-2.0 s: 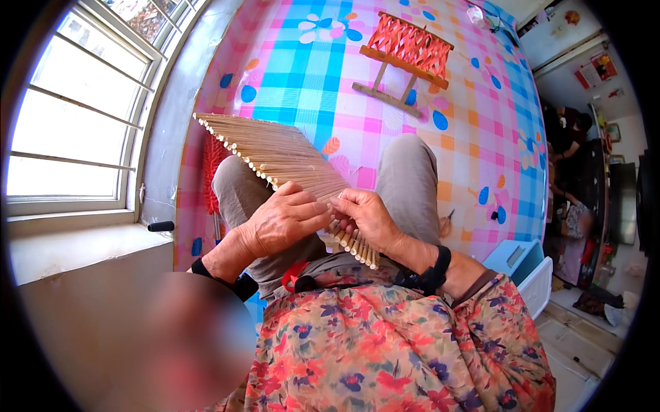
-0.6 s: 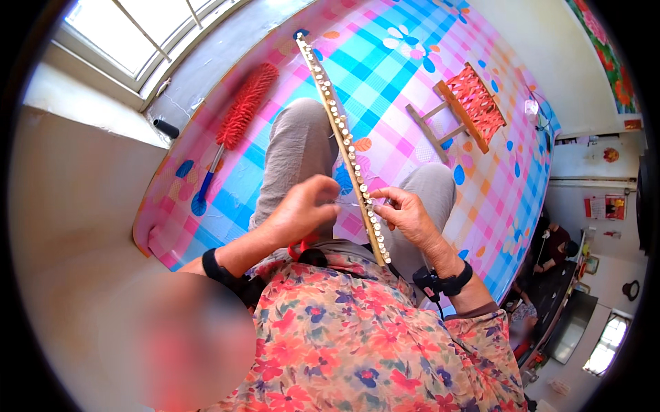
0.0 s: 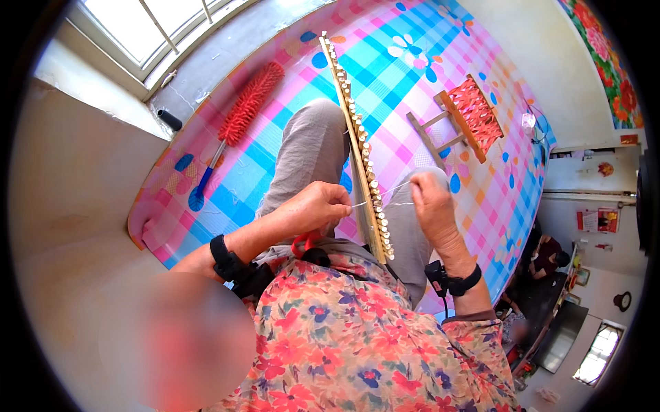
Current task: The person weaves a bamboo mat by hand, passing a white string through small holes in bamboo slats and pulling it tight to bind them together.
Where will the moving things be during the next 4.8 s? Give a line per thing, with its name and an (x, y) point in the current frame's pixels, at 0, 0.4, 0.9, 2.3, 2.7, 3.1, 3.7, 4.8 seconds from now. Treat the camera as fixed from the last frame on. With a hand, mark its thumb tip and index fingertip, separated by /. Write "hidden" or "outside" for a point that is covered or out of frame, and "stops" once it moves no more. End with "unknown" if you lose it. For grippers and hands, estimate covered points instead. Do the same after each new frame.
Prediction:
bamboo slat mat: (357, 146) (366, 148) (363, 145) (375, 146) (367, 133) (360, 134) (362, 136) (348, 156)
white string with needle: (390, 193) (417, 191) (417, 190) hidden (422, 191) (426, 189) (427, 189) (406, 211)
left hand: (350, 210)/(345, 215) (350, 208)/(345, 212) (351, 206)/(347, 207) (359, 183)/(368, 176) (371, 186)/(380, 184) (362, 200)/(365, 195) (344, 200)/(354, 194) (324, 178)/(341, 174)
right hand: (413, 185)/(414, 182) (476, 189)/(478, 186) (485, 177)/(485, 171) (405, 160)/(397, 161) (395, 158)/(389, 159) (393, 152)/(386, 155) (394, 151)/(383, 153) (368, 222)/(360, 207)

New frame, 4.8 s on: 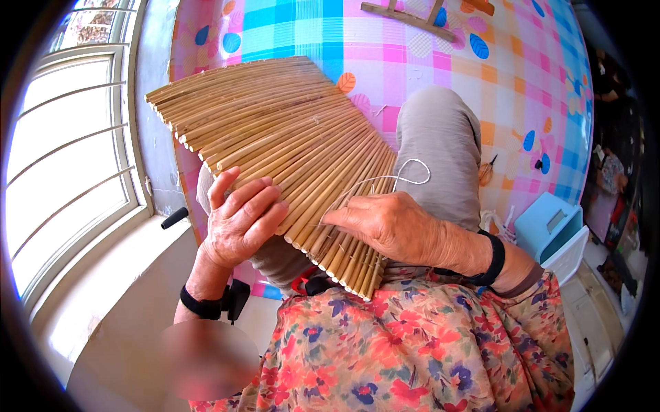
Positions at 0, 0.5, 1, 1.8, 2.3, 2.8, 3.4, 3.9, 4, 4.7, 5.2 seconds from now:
bamboo slat mat: (294, 154) (291, 158) (290, 159) (261, 134) (331, 186) (324, 172) (313, 186) (308, 190) (309, 191) (407, 154) (360, 155)
white string with needle: (397, 177) (401, 178) (403, 180) (343, 191) hidden hidden hidden hidden hidden hidden hidden
left hand: (277, 213)/(283, 206) (276, 212)/(283, 207) (275, 215)/(285, 207) (297, 197)/(306, 185) (378, 174)/(382, 166) (402, 181)/(410, 173) (392, 201)/(404, 197) (389, 207)/(396, 202) (390, 206)/(396, 203) (393, 122)/(405, 110) (420, 198)/(431, 188)
right hand: (349, 229)/(330, 218) (356, 225)/(330, 215) (358, 223)/(328, 217) (369, 199)/(360, 197) (440, 177)/(427, 168) (465, 191)/(449, 185) (455, 219)/(442, 212) (449, 220)/(440, 217) (450, 219)/(442, 216) (496, 189)/(477, 174) (468, 198)/(453, 180)

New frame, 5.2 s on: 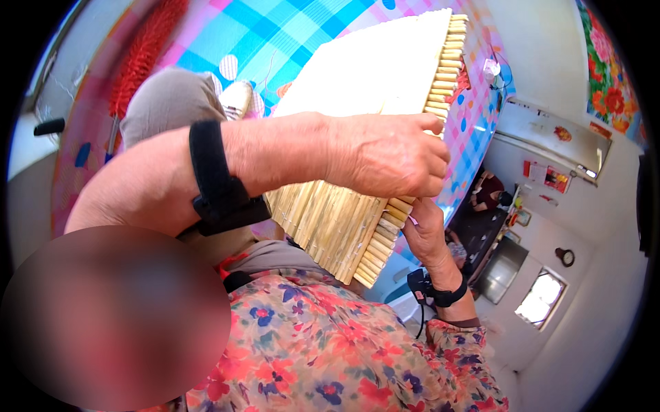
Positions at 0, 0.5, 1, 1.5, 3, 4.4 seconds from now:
bamboo slat mat: (371, 139) (360, 117) (342, 116) (346, 113) (244, 108) (249, 105)
left hand: (407, 192)/(421, 186) (339, 192)/(352, 185) (310, 192)/(328, 192) (305, 193)/(322, 205) (174, 162)/(202, 158) (182, 161)/(210, 154)
right hand: (398, 212)/(392, 195) (348, 205)/(347, 196) (327, 212)/(324, 203) (318, 209)/(314, 199) (256, 221)/(244, 204) (267, 220)/(247, 204)

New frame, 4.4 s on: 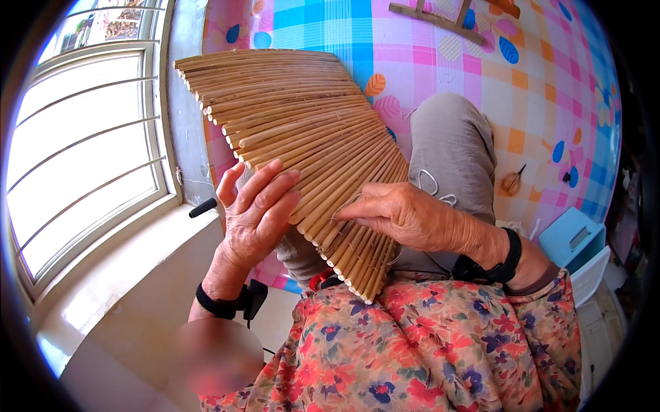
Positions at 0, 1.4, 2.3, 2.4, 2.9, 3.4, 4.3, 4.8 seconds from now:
bamboo slat mat: (311, 146) (385, 140) (376, 145) (378, 146) (390, 138) (379, 136) (369, 139) (368, 138)
left hand: (287, 203)/(294, 195) (436, 163)/(458, 150) (429, 176)/(444, 171) (430, 176)/(445, 171) (442, 157)/(478, 135) (427, 163)/(446, 127) (420, 170)/(431, 135) (423, 170)/(432, 136)
right hand: (359, 224)/(341, 216) (502, 187)/(495, 183) (496, 206)/(494, 197) (494, 205)/(491, 195) (506, 198)/(487, 180) (499, 192)/(485, 176) (480, 200)/(475, 176) (485, 203)/(474, 183)

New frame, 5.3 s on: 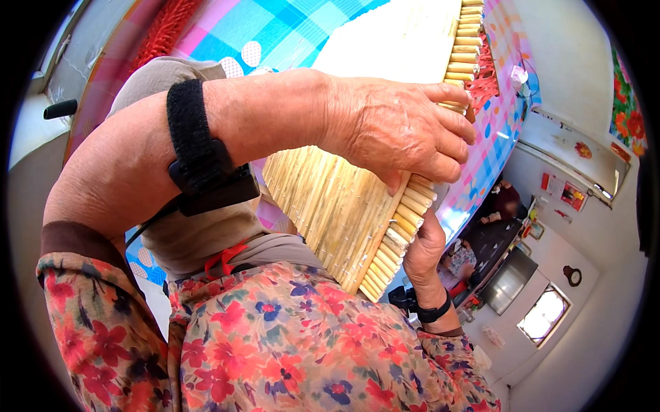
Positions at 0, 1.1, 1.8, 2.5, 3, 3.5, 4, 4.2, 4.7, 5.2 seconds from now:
right hand: (397, 217)/(397, 206) (406, 234)/(401, 221) (407, 232)/(401, 221) (404, 228)/(402, 216) (406, 236)/(401, 223) (407, 230)/(403, 220) (406, 217)/(402, 203) (407, 219)/(400, 206) (414, 234)/(409, 224) (417, 225)/(404, 213)

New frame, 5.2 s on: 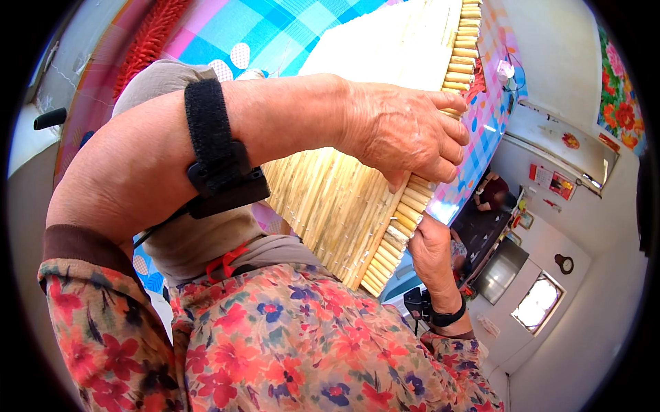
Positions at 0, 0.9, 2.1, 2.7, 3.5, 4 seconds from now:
bamboo slat mat: (368, 142) (375, 144) (428, 131) (455, 169) (421, 114) (359, 160)
white string with needle: hidden hidden (459, 100) (404, 136) (384, 150) (392, 227)
left hand: (396, 189)/(436, 175) (413, 163)/(444, 139) (454, 85)/(468, 43) (474, 117)/(470, 72) (400, 110)/(417, 92) (351, 194)/(372, 189)
right hand: (409, 223)/(395, 212) (433, 224)/(454, 196) (487, 191)/(505, 178) (491, 175)/(517, 167) (431, 257)/(428, 255) (375, 225)/(369, 220)

